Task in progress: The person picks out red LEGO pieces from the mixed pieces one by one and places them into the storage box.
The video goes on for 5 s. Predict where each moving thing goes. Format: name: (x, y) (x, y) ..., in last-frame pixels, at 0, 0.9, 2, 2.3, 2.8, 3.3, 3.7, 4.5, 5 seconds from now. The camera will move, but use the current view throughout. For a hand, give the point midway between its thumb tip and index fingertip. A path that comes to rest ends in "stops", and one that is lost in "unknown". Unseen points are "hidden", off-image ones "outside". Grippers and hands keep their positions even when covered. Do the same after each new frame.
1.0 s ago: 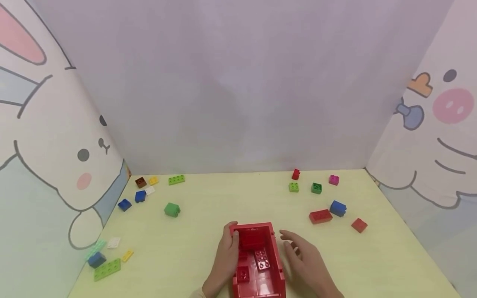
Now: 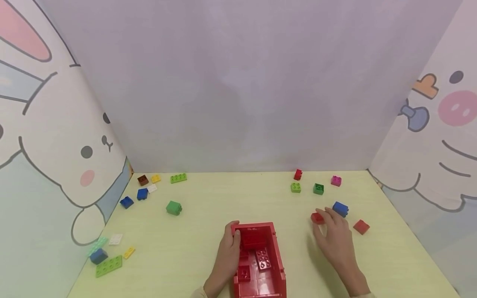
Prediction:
long red LEGO brick: (319, 218) (319, 218) (317, 217) (312, 219) (317, 217) (311, 218) (308, 218) (296, 218) (283, 228)
right hand: (319, 216) (317, 215) (315, 215) (310, 217) (313, 212) (315, 210) (314, 208) (300, 210) (283, 224)

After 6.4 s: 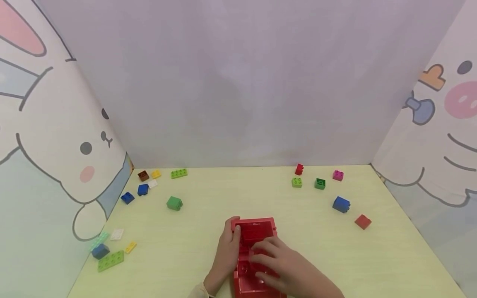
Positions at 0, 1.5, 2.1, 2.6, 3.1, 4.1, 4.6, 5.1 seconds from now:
long red LEGO brick: (257, 265) (252, 271) (252, 271) (253, 273) stops
right hand: (257, 272) (254, 281) (255, 282) (253, 280) (255, 283) (255, 283) (258, 270) (271, 258)

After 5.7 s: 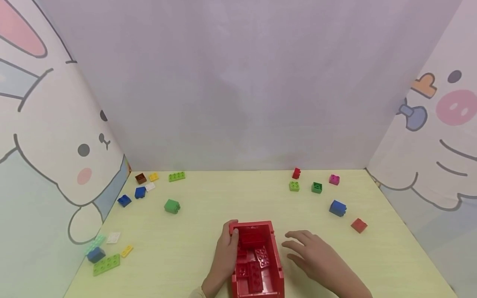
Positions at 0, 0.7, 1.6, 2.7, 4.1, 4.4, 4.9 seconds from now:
right hand: (289, 252) (312, 243) (340, 229) (354, 224) (357, 221) (358, 220) (363, 219)

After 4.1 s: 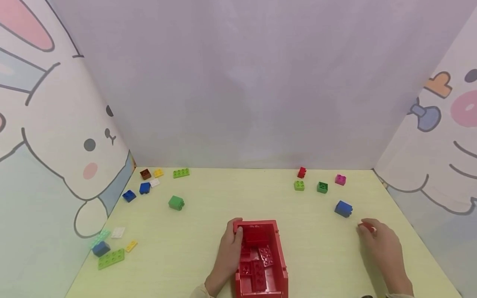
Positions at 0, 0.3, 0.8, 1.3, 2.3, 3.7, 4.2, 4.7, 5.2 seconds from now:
square red LEGO brick: (364, 226) (364, 226) (363, 229) (359, 230) (342, 227) (319, 228) (308, 229) (294, 232) (283, 234)
right hand: (363, 222) (364, 221) (370, 221) (366, 220) (347, 217) (316, 221) (306, 222) (292, 226) (280, 230)

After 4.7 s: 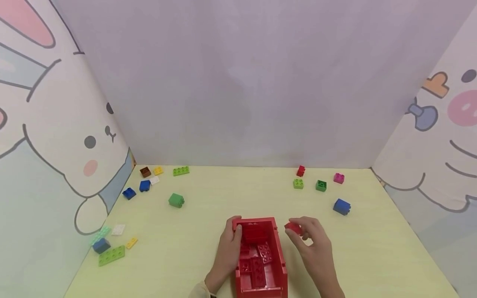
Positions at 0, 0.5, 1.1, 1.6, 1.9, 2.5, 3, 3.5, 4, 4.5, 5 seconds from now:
square red LEGO brick: (294, 228) (283, 231) (264, 240) (256, 247) stops
right hand: (292, 223) (280, 227) (262, 238) (255, 247) (254, 249) (254, 253) (254, 254) (254, 252) (254, 250) (263, 244) (272, 232)

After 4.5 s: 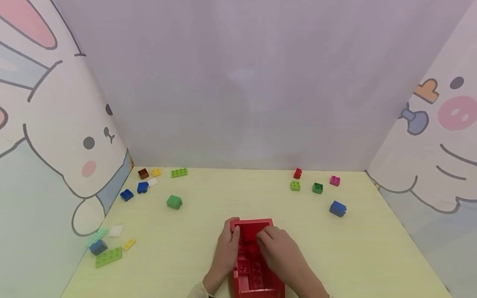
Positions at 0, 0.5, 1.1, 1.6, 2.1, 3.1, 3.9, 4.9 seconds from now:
right hand: (260, 245) (270, 233) (285, 209) (292, 193) (298, 180) (301, 170) (299, 173) (303, 176)

